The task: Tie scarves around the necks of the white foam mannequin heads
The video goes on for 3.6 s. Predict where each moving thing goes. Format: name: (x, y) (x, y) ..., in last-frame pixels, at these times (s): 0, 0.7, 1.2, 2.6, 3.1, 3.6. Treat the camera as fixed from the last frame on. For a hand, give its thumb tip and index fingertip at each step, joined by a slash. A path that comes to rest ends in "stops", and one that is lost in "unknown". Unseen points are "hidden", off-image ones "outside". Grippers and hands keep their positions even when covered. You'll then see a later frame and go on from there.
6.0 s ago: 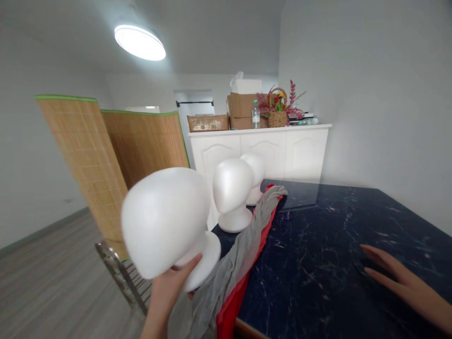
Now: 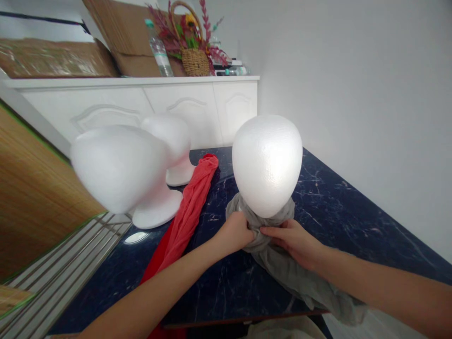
grey scarf: (266, 243) (259, 228) (248, 224) (268, 245) (287, 237) hidden
white foam mannequin head: (267, 168) (267, 168) (267, 168) (266, 170) (298, 146) hidden
left hand: (262, 233)/(268, 220) (241, 220)/(246, 216) (218, 233)/(228, 223) (248, 225)/(245, 197) unknown
right hand: (260, 231)/(254, 222) (278, 226)/(275, 221) (296, 207)/(294, 204) (289, 211)/(283, 193) (274, 195)/(280, 171) unknown

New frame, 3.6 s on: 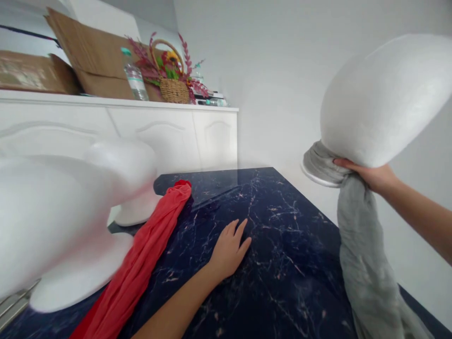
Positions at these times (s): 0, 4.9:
left hand: (251, 237)/(249, 219) (184, 178)/(179, 177)

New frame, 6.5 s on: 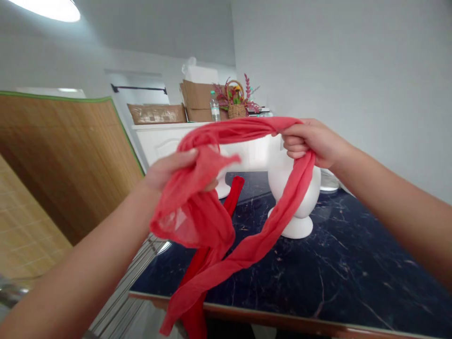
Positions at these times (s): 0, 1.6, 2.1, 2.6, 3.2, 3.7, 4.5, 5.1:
coral red sheer scarf: (226, 137) (287, 133) (258, 197) (261, 200) (284, 229) (286, 226) stops
right hand: (277, 135)/(290, 135) (348, 133)/(335, 128) (325, 193)/(313, 180) unknown

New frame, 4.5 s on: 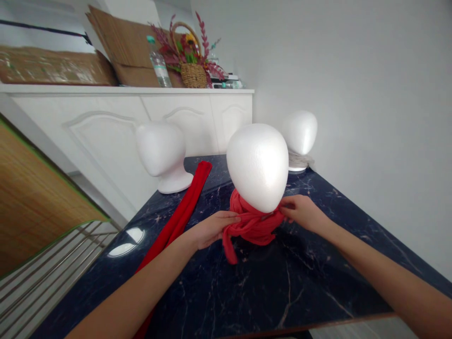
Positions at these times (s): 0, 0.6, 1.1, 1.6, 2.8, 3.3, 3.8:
coral red sheer scarf: (254, 223) (254, 223) (255, 222) (257, 246) (245, 219) (243, 218) (297, 196)
white foam mannequin head: (257, 170) (257, 170) (269, 172) (258, 177) (233, 170) (236, 170) (313, 135)
left hand: (245, 220)/(247, 223) (255, 233)/(257, 238) (273, 252)/(267, 267) (267, 236)/(268, 244) (238, 239)/(239, 247) (237, 214)/(226, 184) (287, 182)/(277, 162)
right hand: (283, 210)/(276, 213) (277, 206)/(275, 200) (278, 200)/(278, 197) (271, 205)/(266, 200) (273, 208)/(269, 197) (244, 217)/(256, 186) (299, 176)/(313, 155)

